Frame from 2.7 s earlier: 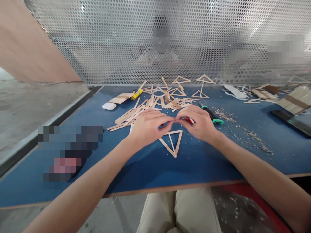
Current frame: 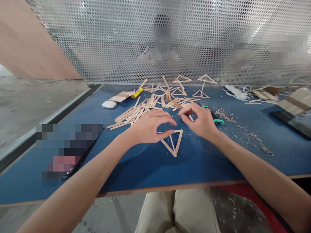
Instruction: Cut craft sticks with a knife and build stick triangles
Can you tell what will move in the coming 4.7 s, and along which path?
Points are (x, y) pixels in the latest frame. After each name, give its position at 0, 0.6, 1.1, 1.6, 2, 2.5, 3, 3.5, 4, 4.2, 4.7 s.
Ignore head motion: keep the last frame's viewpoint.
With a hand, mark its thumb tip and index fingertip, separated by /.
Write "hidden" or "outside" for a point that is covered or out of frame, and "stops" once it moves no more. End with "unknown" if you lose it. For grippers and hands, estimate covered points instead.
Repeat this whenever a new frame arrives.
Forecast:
craft stick triangle with thin strut: (173, 140) (173, 142) (174, 143) (174, 143) (173, 142) (171, 138) (172, 138) (171, 138) (172, 134) (174, 127) (175, 116)
left hand: (174, 131)/(176, 127) (172, 149)/(177, 151) (176, 148)/(177, 155) (175, 146)/(177, 154) (171, 138)/(176, 138) (160, 111)/(162, 111) (164, 118)/(163, 119) (163, 127)/(163, 130) (167, 123)/(165, 124) (168, 116)/(167, 117) (166, 106)/(165, 108)
right hand: (182, 116)/(182, 117) (180, 133)/(177, 136) (180, 145)/(179, 141) (179, 148)/(179, 140) (179, 147)/(177, 141) (174, 142)/(178, 141) (179, 129)/(178, 127) (179, 127)/(182, 129) (184, 115)/(179, 117) (189, 107)/(182, 104) (183, 121)/(177, 120)

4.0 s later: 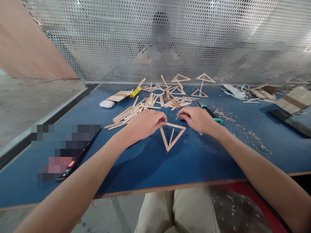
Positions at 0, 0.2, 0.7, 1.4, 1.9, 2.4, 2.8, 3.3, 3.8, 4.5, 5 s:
craft stick triangle with thin strut: (171, 134) (173, 127) (174, 116) (173, 111) (174, 112) (173, 112) (173, 111) (174, 111) (188, 123) (175, 121) (172, 126)
left hand: (166, 123)/(164, 124) (167, 116)/(166, 117) (164, 106)/(164, 108) (168, 119)/(169, 114) (166, 118)/(172, 115) (167, 118)/(171, 117) (166, 115)/(171, 111) (167, 116)/(170, 115) (167, 118)/(171, 119) (163, 104)/(166, 104) (170, 110)/(171, 112)
right hand: (183, 115)/(178, 116) (188, 107)/(181, 103) (182, 120)/(176, 119) (181, 116)/(176, 116) (181, 116)/(178, 116) (181, 117)/(178, 116) (181, 116)/(178, 115) (181, 117)/(176, 116) (217, 93)/(192, 98) (179, 113)/(175, 121) (177, 115)/(174, 123)

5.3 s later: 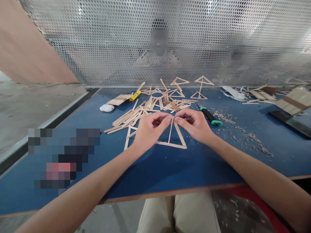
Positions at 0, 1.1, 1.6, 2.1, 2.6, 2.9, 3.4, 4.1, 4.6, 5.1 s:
craft stick triangle with thin strut: (171, 135) (175, 136) (177, 139) (175, 137) (175, 137) (175, 137) (175, 138) (176, 140) (176, 140) (173, 122)
left hand: (173, 119)/(173, 119) (174, 122)/(174, 120) (174, 123)/(175, 122) (173, 121)/(173, 118) (174, 124)/(173, 119) (175, 125)/(175, 121) (174, 123)/(174, 121) (176, 124)/(175, 122) (175, 124)/(175, 122) (162, 109)/(162, 105)
right hand: (176, 119)/(175, 121) (176, 119)/(177, 124) (177, 118)/(182, 125) (175, 121)/(176, 124) (175, 124)/(176, 125) (175, 123)/(177, 126) (175, 122)/(177, 126) (175, 125)/(178, 127) (174, 125)/(176, 126) (177, 117)/(175, 121)

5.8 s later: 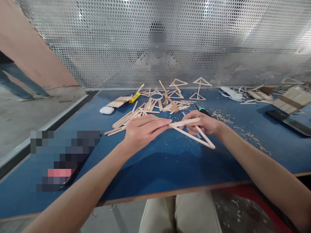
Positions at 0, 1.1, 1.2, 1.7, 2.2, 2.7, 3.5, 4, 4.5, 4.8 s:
craft stick triangle with thin strut: (194, 131) (194, 133) (193, 132) (174, 144) (174, 147) stops
craft stick triangle with upright post: (131, 137) (131, 137) (131, 137) (131, 137) (148, 113) (172, 111) (171, 115) (173, 114) (181, 117) (180, 121)
left hand: (168, 127)/(175, 123) (167, 130)/(174, 130) (166, 129)/(172, 130) (142, 124)/(144, 117) (143, 117)/(147, 118) (164, 116)/(170, 116) (168, 121)/(175, 120) (174, 126)/(174, 130) (170, 122)/(171, 123) (171, 127)/(171, 127)
right hand: (184, 126)/(180, 130) (184, 126)/(179, 130) (184, 126)/(180, 130) (174, 134)/(172, 135) (176, 118)/(174, 123) (184, 116)/(173, 117) (185, 116)/(181, 115) (182, 114)/(176, 104) (188, 104)/(181, 107) (185, 116)/(179, 109)

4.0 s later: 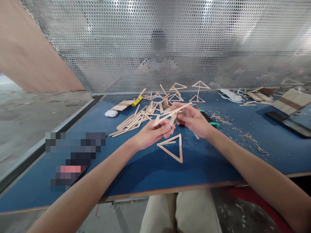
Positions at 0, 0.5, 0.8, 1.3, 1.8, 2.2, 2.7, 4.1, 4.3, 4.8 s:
craft stick triangle with thin strut: (173, 147) (173, 147) (173, 147) (173, 147) (174, 148) (161, 122) (155, 108) (162, 129) (163, 130) (168, 131)
craft stick triangle with upright post: (171, 116) (179, 119) (178, 123) (182, 132) (182, 130) (175, 128) (164, 147) stops
left hand: (172, 127)/(173, 131) (169, 123)/(171, 124) (170, 128)/(170, 129) (172, 136)/(173, 135) (172, 146)/(171, 140) (156, 118)/(155, 119) (150, 110)/(152, 107) (156, 136)/(158, 137) (156, 138)/(156, 141) (163, 150)/(160, 142)
right hand: (180, 116)/(175, 107) (185, 107)/(179, 109) (183, 118)/(178, 111) (183, 122)/(180, 121) (185, 119)/(181, 119) (186, 126)/(185, 125) (181, 140)/(172, 144) (172, 126)/(168, 112) (166, 135)/(163, 133) (167, 135)/(166, 136)

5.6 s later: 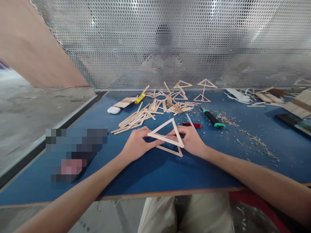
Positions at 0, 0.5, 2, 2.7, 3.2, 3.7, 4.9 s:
craft stick triangle with thin strut: (168, 134) (169, 134) (172, 127) (161, 124) (164, 121) (171, 126) (163, 117)
craft stick triangle with upright post: (171, 147) (171, 147) (171, 144) (168, 146) (169, 139) (172, 143) (164, 134)
left hand: (162, 141)/(161, 137) (162, 140)/(163, 136) (165, 135)/(165, 134) (157, 133)/(156, 133) (161, 131)/(161, 131) (165, 134)/(164, 133) (157, 126)/(156, 127)
right hand: (167, 138)/(167, 139) (168, 140)/(168, 139) (170, 136)/(169, 135) (188, 129)/(181, 133) (171, 131)/(169, 131) (169, 134)/(171, 136) (180, 135)/(175, 127)

